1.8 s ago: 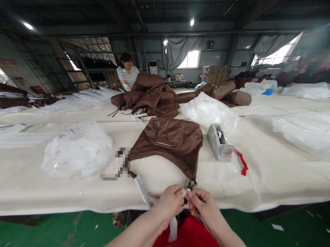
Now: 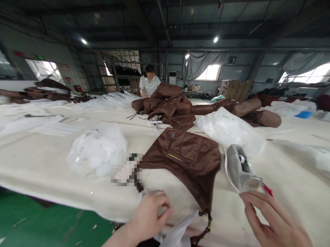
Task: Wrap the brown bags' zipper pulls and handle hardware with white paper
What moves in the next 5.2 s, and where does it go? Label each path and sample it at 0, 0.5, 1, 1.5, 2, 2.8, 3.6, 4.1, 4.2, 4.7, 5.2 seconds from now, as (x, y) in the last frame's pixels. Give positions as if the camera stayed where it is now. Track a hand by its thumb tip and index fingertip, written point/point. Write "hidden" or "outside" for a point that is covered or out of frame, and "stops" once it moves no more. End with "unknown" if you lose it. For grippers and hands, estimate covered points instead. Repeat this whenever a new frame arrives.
brown leather bag with front zipper: (183, 158) (187, 164) (192, 170) (189, 168) (193, 168) (189, 170) (191, 170) (191, 170) (191, 170) (191, 168) (191, 167)
long white paper sleeve: (229, 177) (190, 202) (172, 197) (161, 206) (159, 214) (158, 242) (161, 246) (168, 243) (168, 244) (166, 239) (167, 225)
right hand: (252, 205)/(241, 196) outside/(211, 237) unknown

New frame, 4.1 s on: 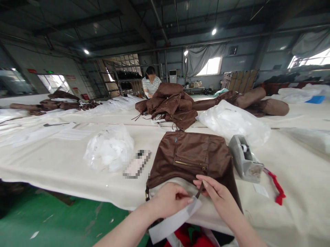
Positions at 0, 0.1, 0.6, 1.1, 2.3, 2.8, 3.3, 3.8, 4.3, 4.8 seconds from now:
long white paper sleeve: (175, 221) (175, 221) (174, 218) (174, 208) (180, 191) (182, 194) (184, 190) (186, 186) stops
left hand: (192, 198)/(190, 206) (193, 200)/(189, 209) (194, 187)/(192, 197) (193, 179)/(192, 185) (199, 169)/(196, 173) (197, 170)/(197, 173) (200, 180)/(201, 178) (199, 172)/(200, 179) (196, 174)/(200, 182) (196, 174)/(200, 181)
right hand: (204, 182)/(196, 177) (203, 182)/(196, 178) (204, 185)/(196, 176) (204, 180)/(195, 172) (206, 172)/(203, 175) (201, 171)/(199, 175) (203, 171)/(202, 177) (202, 171)/(201, 176) (248, 156)/(247, 157) (261, 167)/(260, 169)

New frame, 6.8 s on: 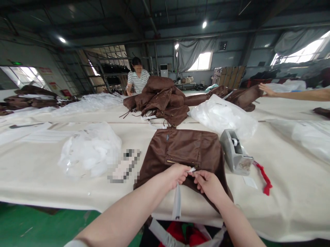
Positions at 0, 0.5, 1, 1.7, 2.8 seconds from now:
long white paper sleeve: (178, 193) (177, 199) (184, 189) (190, 178) (199, 208)
left hand: (192, 168)/(191, 174) (195, 172)/(194, 181) (189, 177)/(190, 177) (188, 174)/(191, 181) (198, 177)/(206, 203)
right hand: (195, 176)/(192, 178) (193, 175)/(194, 181) (197, 169)/(195, 181) (193, 175)/(196, 183) (197, 171)/(193, 176)

